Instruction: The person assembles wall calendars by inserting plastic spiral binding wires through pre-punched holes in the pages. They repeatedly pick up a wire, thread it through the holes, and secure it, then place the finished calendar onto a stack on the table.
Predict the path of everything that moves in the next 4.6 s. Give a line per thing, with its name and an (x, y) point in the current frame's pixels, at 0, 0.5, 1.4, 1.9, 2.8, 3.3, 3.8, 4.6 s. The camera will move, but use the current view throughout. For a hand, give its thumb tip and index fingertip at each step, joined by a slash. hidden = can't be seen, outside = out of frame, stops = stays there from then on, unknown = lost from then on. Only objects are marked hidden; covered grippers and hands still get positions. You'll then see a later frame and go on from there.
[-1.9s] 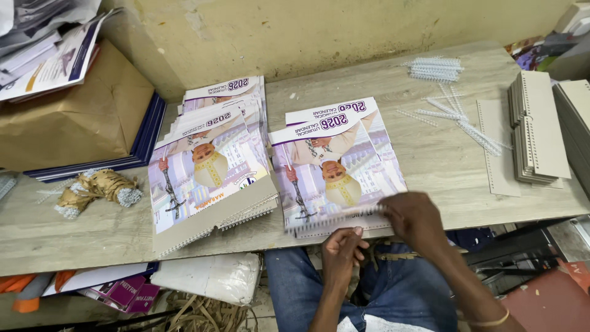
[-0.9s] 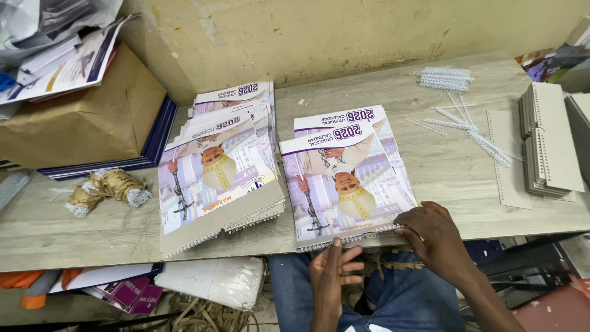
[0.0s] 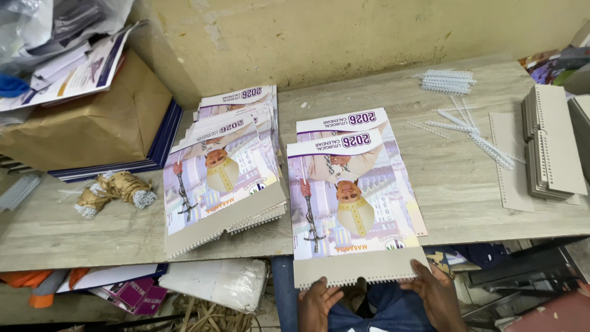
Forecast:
2026 calendar with bound cardboard header: (352, 207) (308, 156) (256, 176) (251, 167) (260, 179) (252, 183) (222, 181) (224, 179)
2026 liturgical calendar: (396, 161) (396, 161) (396, 161) (396, 161) (396, 161) (396, 161) (396, 161) (347, 169)
left hand: (323, 278)/(317, 287) (258, 254)/(250, 270) (252, 217)/(259, 209) (243, 196)/(244, 192) (270, 244)/(267, 250) (210, 244)/(214, 254) (173, 234)/(178, 254) (381, 239)/(376, 228)
right hand: (414, 262)/(420, 264) (386, 236)/(376, 234) (320, 183)/(307, 183) (302, 189)/(292, 184) (305, 204)/(307, 215) (293, 224)/(289, 243) (251, 221)/(250, 243) (394, 264)/(393, 281)

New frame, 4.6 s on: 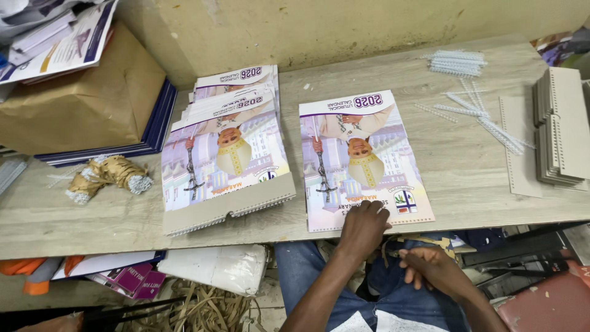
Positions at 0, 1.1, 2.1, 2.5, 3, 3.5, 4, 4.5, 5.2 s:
2026 liturgical calendar: (361, 160) (376, 180) (375, 171) (375, 174) (373, 173) (373, 171) (376, 170) (378, 168) (376, 176)
punched grey cardboard strip: (572, 122) (572, 122) (394, 226) (388, 235) (391, 233) (389, 229) (396, 224) (398, 222) (394, 229)
white spiral binding wire: (435, 113) (435, 113) (435, 113) (435, 113) (435, 113) (424, 112) (357, 243) (367, 241) (365, 249)
left hand: (388, 229)/(383, 218) (327, 248)/(329, 248) (331, 243)/(334, 242) (327, 243)/(329, 242) (327, 248)/(331, 249) (333, 245)/(337, 245) (336, 240)/(340, 242) (346, 242)/(342, 239) (343, 246)/(344, 250)
right hand: (401, 253)/(400, 270) (549, 165)/(566, 164) (447, 248)/(436, 217) (435, 249)/(422, 223) (458, 138)/(454, 133) (429, 126)/(428, 118) (364, 252)/(351, 245) (366, 261)/(372, 267) (391, 234)/(391, 252)

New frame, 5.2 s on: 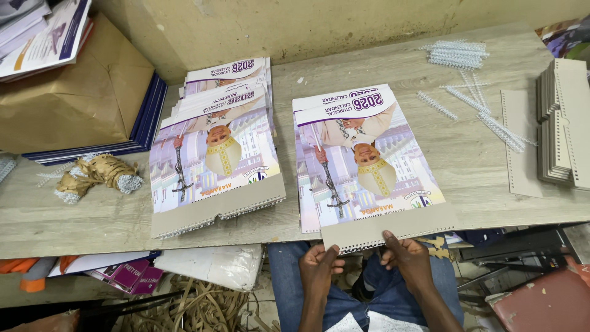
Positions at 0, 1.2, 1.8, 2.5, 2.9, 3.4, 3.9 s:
punched grey cardboard strip: (387, 229) (385, 225) (383, 231) (387, 230) (387, 230) (371, 232) (374, 231)
white spiral binding wire: (358, 247) (352, 243) (351, 249) (353, 248) (351, 247) (339, 246) (342, 246)
white spiral binding wire: (437, 105) (437, 105) (437, 105) (437, 105) (433, 117) (412, 197) (419, 240)
left hand: (336, 244)/(336, 248) (354, 244)/(362, 252) (351, 246)/(359, 256) (349, 248)/(356, 251) (349, 245)/(356, 250) (352, 239)/(357, 244) (374, 234)/(383, 246)
right hand: (385, 232)/(384, 250) (371, 246)/(368, 276) (431, 108)/(432, 109) (457, 118)/(460, 124) (419, 126)/(443, 143) (421, 202)/(424, 224) (391, 244)/(400, 270)

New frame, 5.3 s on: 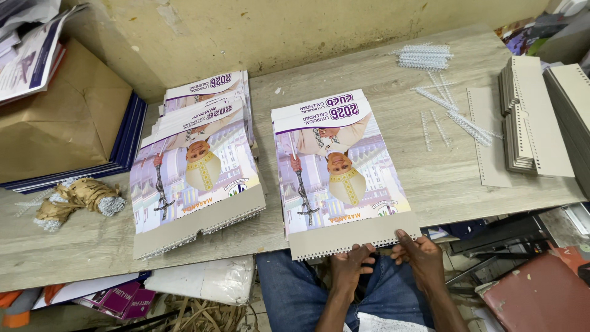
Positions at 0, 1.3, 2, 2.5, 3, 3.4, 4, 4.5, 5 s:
2026 liturgical calendar: (343, 180) (166, 128) (195, 180) stops
punched grey cardboard strip: (355, 236) (191, 226) (197, 222) stops
white spiral binding wire: (324, 254) (147, 262) (164, 247) stops
white spiral binding wire: (392, 242) (243, 225) (231, 221) stops
left hand: (368, 244)/(372, 246) (152, 255)/(159, 264) (286, 264)/(292, 285) unknown
right hand: (401, 233)/(403, 242) (241, 220)/(238, 248) (305, 266)/(297, 261) (376, 245)/(370, 247) (376, 223)/(365, 204) (373, 214)/(370, 210) (377, 211)/(371, 207) (375, 209)/(375, 198) (376, 223)/(374, 220)

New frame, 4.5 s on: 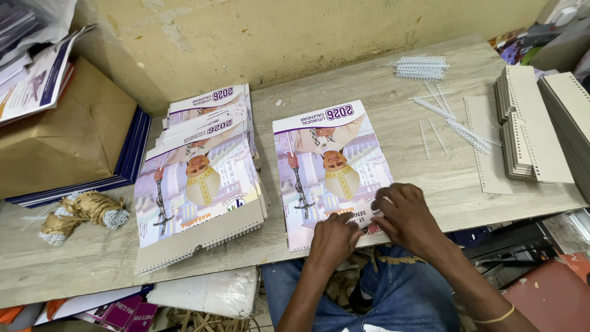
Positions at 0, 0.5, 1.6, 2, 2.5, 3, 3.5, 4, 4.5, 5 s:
2026 liturgical calendar: (334, 173) (334, 174) (357, 163) (378, 85) (354, 155) (342, 180) (342, 189) (344, 185) stops
punched grey cardboard strip: (539, 124) (539, 124) (539, 124) (539, 124) (539, 124) (539, 124) (531, 117) (360, 240) (357, 244) (363, 242)
left hand: (362, 232)/(356, 231) (355, 226)/(351, 227) (305, 195)/(279, 182) (297, 161)/(298, 153) (310, 204)/(303, 220) (304, 258)/(310, 259) (308, 259)/(299, 263) (303, 258)/(310, 260) stops
right hand: (375, 222)/(375, 210) (377, 236)/(374, 232) (408, 169)/(398, 161) (425, 165)/(421, 154) (416, 186)/(420, 199) (399, 183)/(395, 173) (531, 150)/(558, 149) (413, 247)/(392, 219) (403, 253)/(384, 228) (413, 137)/(430, 148)

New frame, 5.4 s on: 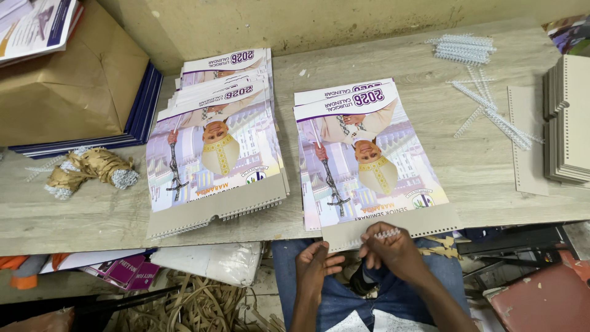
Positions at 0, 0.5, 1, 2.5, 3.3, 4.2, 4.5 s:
punched grey cardboard strip: (391, 227) (388, 228) (388, 229) (395, 229) (383, 235) stops
white spiral binding wire: (383, 234) (359, 250) (359, 250) (360, 247) (346, 251) stops
white spiral binding wire: (468, 122) (468, 122) (468, 122) (468, 122) (460, 124) (420, 247) (398, 236)
left hand: (326, 242)/(330, 241) (327, 242)/(331, 241) (326, 243)/(331, 241) (339, 246)/(340, 241) (342, 244)/(349, 249) (370, 236)/(382, 248) (369, 237)/(378, 247)
right hand: (365, 236)/(364, 240) (350, 249)/(351, 251) (352, 248)/(351, 250) (381, 238)/(376, 245) (449, 119)/(467, 137) (390, 243)/(391, 261) (391, 250)/(390, 253)

